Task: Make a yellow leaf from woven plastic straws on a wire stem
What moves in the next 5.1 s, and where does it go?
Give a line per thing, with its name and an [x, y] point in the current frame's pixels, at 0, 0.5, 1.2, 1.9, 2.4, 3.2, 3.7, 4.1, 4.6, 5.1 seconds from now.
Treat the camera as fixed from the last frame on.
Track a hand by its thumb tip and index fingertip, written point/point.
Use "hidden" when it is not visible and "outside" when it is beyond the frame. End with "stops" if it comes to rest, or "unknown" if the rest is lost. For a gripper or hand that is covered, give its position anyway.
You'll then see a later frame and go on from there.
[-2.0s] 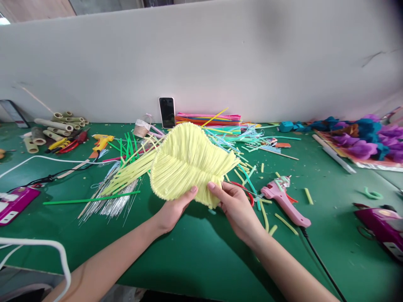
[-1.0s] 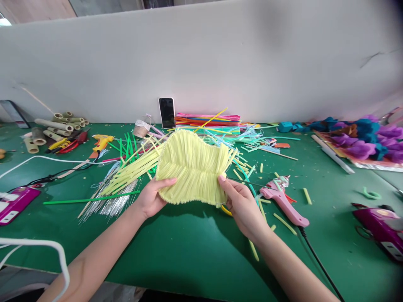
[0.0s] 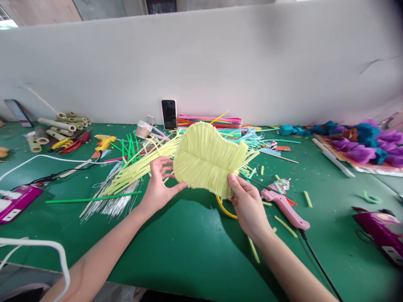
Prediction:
yellow woven leaf on a wire stem: [208, 160] [209, 161] [212, 154] stops
left hand: [186, 184]/[174, 162] [182, 179]/[185, 179] [166, 164]/[169, 173] [181, 175]/[181, 179] [180, 174]/[177, 192] [178, 172]/[178, 183] [188, 181]/[182, 180] [189, 184]/[184, 187] [188, 182]/[191, 182] [190, 187]/[182, 189]
right hand: [230, 175]/[221, 174] [229, 176]/[220, 177] [235, 172]/[226, 171] stops

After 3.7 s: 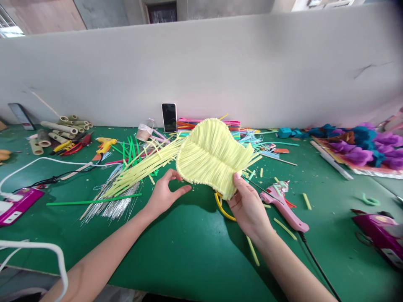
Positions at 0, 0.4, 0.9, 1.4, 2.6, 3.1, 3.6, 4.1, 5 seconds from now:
left hand: [188, 184]/[182, 182] [189, 186]/[184, 190] [187, 184]/[190, 184] [190, 189]/[182, 192] [188, 186]/[192, 185] [190, 189]/[183, 190] [187, 184]/[191, 185] [191, 190]/[183, 194] [196, 201]/[194, 204]

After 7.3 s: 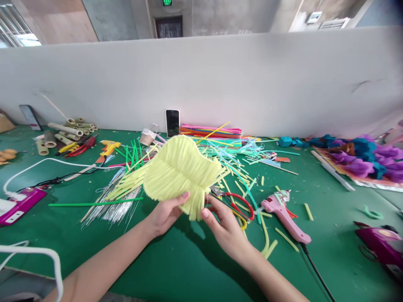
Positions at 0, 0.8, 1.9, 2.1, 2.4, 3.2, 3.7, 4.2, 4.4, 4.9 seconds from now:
yellow woven leaf on a wire stem: [181, 174] [179, 173] [180, 202] [196, 216] [192, 192] [203, 183] [202, 185] [200, 190] [199, 191] [194, 190]
right hand: [201, 211]/[194, 196] [230, 186]/[232, 185] [215, 210]/[204, 210] [226, 200]/[218, 209] [218, 209]/[215, 216] [217, 206]/[210, 201] [219, 198]/[217, 210] [219, 203]/[220, 218] [220, 200]/[220, 217] [216, 209]/[209, 203]

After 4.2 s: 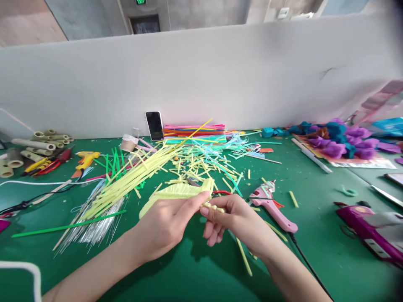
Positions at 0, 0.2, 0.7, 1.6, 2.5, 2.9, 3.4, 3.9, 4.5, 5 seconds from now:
yellow woven leaf on a wire stem: [178, 197] [177, 198] [172, 197] [173, 200] [174, 201] [173, 201] [177, 191] [168, 219] [160, 244] [167, 223]
left hand: [192, 212]/[210, 195] [195, 218]/[209, 202] [179, 211]/[189, 196] [183, 215]/[192, 200] [182, 219]/[190, 202] [179, 219]/[186, 203] [194, 243]/[203, 219] [181, 196]/[173, 170] [184, 212]/[163, 209] [183, 236]/[184, 203]
right hand: [198, 209]/[202, 224] [199, 205]/[203, 222] [197, 215]/[191, 209] [201, 220]/[194, 214] [203, 214]/[199, 217] [196, 218]/[204, 218] [196, 207]/[192, 200] [195, 214]/[194, 207] [185, 248]/[191, 244] [180, 231]/[190, 228]

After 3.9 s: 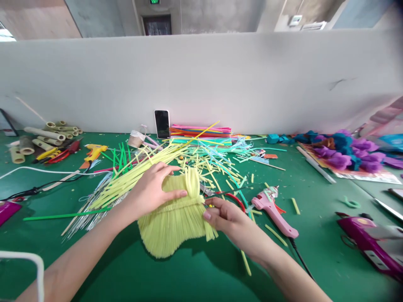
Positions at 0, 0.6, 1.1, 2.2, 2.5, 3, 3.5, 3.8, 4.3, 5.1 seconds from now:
yellow woven leaf on a wire stem: [174, 213] [166, 236] [172, 217] [170, 217] [170, 217] [169, 217] [166, 224] [158, 236] [156, 241] [173, 176]
left hand: [188, 193]/[181, 168] [189, 208]/[169, 204] [187, 232]/[189, 200] [183, 234]/[190, 208] [183, 236]/[192, 211] [181, 238]/[191, 215] [178, 200]/[176, 184] [180, 216]/[164, 198] [179, 227]/[167, 213] [170, 186]/[176, 176]
right hand: [202, 210]/[199, 205] [191, 242]/[195, 239] [185, 226]/[194, 224] [193, 222]/[196, 213] [189, 217]/[196, 218] [187, 204]/[190, 205] [190, 200]/[190, 200] [237, 266]/[225, 248] [174, 228]/[184, 213] [192, 189]/[196, 198]

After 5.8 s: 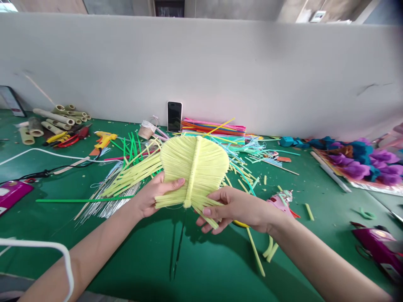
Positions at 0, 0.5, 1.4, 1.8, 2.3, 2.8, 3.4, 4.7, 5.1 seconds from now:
yellow woven leaf on a wire stem: [193, 172] [191, 171] [172, 159] [181, 164] [181, 166] [185, 182] [183, 185] stops
left hand: [185, 179]/[189, 171] [184, 178]/[186, 170] [188, 182]/[186, 165] [186, 175]/[177, 159] [185, 175]/[179, 162] [173, 161]/[175, 161] [172, 166]/[170, 171] stops
right hand: [202, 211]/[203, 220] [196, 200]/[193, 222] [211, 177]/[207, 179] [195, 185]/[192, 180] [190, 190]/[189, 182] [195, 198]/[194, 188] [194, 204]/[193, 197] [210, 194]/[206, 197] [216, 200]/[211, 207]

